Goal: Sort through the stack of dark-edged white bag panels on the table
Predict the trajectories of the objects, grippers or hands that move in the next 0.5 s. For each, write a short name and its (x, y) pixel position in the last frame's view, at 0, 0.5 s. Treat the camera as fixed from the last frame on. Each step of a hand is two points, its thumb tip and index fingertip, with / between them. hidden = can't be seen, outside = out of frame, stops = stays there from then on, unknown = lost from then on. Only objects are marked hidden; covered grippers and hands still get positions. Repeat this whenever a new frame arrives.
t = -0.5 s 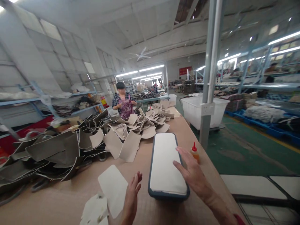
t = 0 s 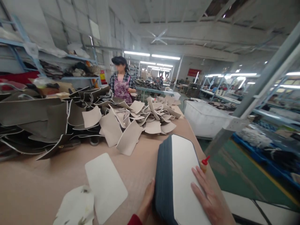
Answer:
right hand: (193, 183)/(193, 170) (208, 182)/(202, 171)

